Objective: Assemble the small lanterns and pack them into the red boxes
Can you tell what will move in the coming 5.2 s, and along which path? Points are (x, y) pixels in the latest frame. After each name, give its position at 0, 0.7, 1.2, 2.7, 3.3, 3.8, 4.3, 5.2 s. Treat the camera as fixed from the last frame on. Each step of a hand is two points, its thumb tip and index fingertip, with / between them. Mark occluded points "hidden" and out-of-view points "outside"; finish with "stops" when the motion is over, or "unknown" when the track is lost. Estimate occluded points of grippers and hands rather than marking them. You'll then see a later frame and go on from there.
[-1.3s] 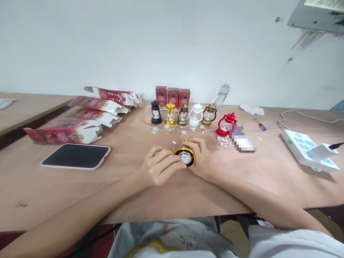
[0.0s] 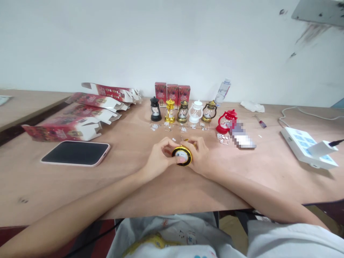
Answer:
shiny gold lantern: (182, 155) (184, 154) (184, 154) (188, 141) (186, 141) (186, 144) (183, 146) (190, 133)
small white battery cover: (182, 156) (183, 156) (183, 155) (186, 142) (184, 143) (183, 145) (182, 147) hidden
left hand: (188, 159)/(178, 150) (183, 155)/(183, 148) (178, 147)/(182, 147) (181, 140)/(184, 139) (181, 141)/(185, 142) (186, 142)/(182, 138) (187, 148)/(183, 139) (177, 148)/(175, 149)
right hand: (179, 156)/(179, 144) (184, 152)/(180, 143) (183, 151)/(183, 141) (186, 143)/(190, 134) (186, 144)/(188, 135) (186, 145)/(187, 137) (187, 146)/(184, 138) (195, 132)/(202, 125)

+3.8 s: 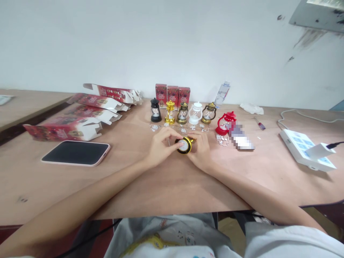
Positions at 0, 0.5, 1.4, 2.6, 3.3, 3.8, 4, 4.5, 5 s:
shiny gold lantern: (185, 145) (182, 147) (190, 134) (193, 133) (181, 141) (179, 144) stops
bent wire lantern handle: hidden hidden hidden (174, 139) (163, 140) stops
left hand: (185, 143)/(182, 139) (187, 149)/(183, 140) (176, 149)/(175, 150) (172, 138)/(169, 140) (159, 123)/(158, 134) stops
right hand: (185, 146)/(186, 137) (186, 146)/(183, 139) (194, 133)/(201, 126) (202, 129)/(201, 131) (190, 135)/(189, 141) (186, 137)/(183, 143) stops

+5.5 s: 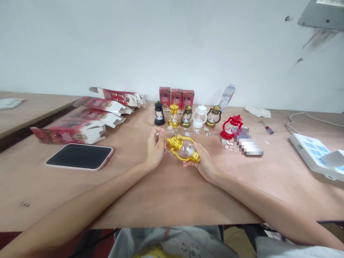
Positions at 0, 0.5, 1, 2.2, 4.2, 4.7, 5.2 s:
shiny gold lantern: (184, 148) (183, 149) (183, 150) (182, 149) (196, 141) stops
red cardboard lantern box: (69, 133) (69, 133) (69, 133) (69, 133) (68, 132) (152, 147) (166, 151)
bent wire lantern handle: (167, 145) (167, 145) (167, 141) (167, 138) hidden hidden hidden
left hand: (166, 129)/(163, 136) (166, 128)/(163, 134) (168, 130)/(164, 134) (169, 128)/(164, 133) (98, 130)/(92, 122) (162, 160)/(166, 130) (174, 162)/(184, 151)
right hand: (192, 142)/(189, 148) (193, 142)/(191, 149) (194, 144)/(193, 150) (193, 145)/(193, 149) (197, 156)/(211, 136) (178, 172)/(179, 152) (185, 162)/(185, 154)

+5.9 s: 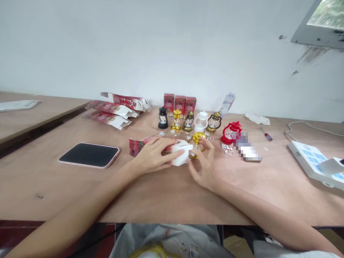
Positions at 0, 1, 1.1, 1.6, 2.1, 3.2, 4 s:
red cardboard lantern box: (163, 150) (165, 153) (165, 153) (161, 157) (166, 154) (169, 159) (175, 145)
left hand: (174, 160)/(183, 152) (176, 164)/(184, 152) (176, 164)/(182, 153) (177, 168)/(179, 162) (176, 162)/(183, 151) (181, 173)/(183, 157) (171, 153)/(159, 123)
right hand: (190, 160)/(187, 151) (192, 161)/(190, 152) (193, 159)/(191, 152) (184, 169)/(182, 160) (185, 165)/(189, 160) (183, 171)/(186, 159) (180, 175)/(172, 176)

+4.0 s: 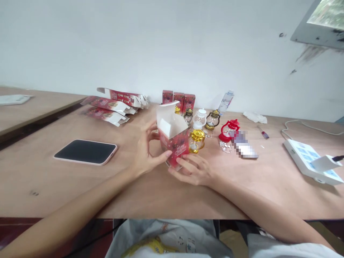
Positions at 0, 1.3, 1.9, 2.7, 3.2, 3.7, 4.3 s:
shiny gold lantern: (196, 141) (182, 123) (181, 127) (176, 131) (174, 144) hidden hidden
red cardboard lantern box: (174, 142) (173, 152) (173, 149) (172, 148) (175, 149) (178, 150) (172, 149)
left hand: (170, 149)/(157, 120) (173, 155)/(164, 131) (172, 153)/(164, 130) (171, 154)/(163, 128) (171, 158)/(165, 128) (172, 161)/(178, 141) (174, 153)/(166, 126)
right hand: (179, 172)/(170, 172) (193, 109)/(185, 98) (173, 135)/(182, 109) (171, 134)/(171, 121) (177, 142)/(176, 146) (182, 137)/(179, 106) (173, 148)/(162, 130)

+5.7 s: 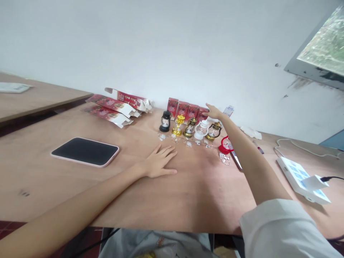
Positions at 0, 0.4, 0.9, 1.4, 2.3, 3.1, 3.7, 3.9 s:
red lantern: (226, 145) (232, 145) hidden (173, 149) (169, 141) (175, 147) stops
wire handle and white battery cover: (225, 159) (225, 159) (225, 159) (225, 159) (186, 162) stops
tiny white plastic piece: hidden hidden hidden hidden (225, 162) (218, 165) (221, 166) (224, 169)
left hand: (177, 172)/(177, 153) (176, 171)/(177, 152) (176, 171)/(177, 152) (178, 152)/(172, 140) (174, 147)/(168, 136) (176, 152)/(174, 140) (177, 154)/(176, 142) (177, 154)/(176, 142)
right hand: (201, 114)/(205, 105) (226, 136)/(226, 128) (226, 134)/(230, 130) (185, 166)/(184, 157) (183, 167)/(181, 152) (226, 169)/(215, 167) (226, 168)/(213, 165) (227, 170)/(214, 164)

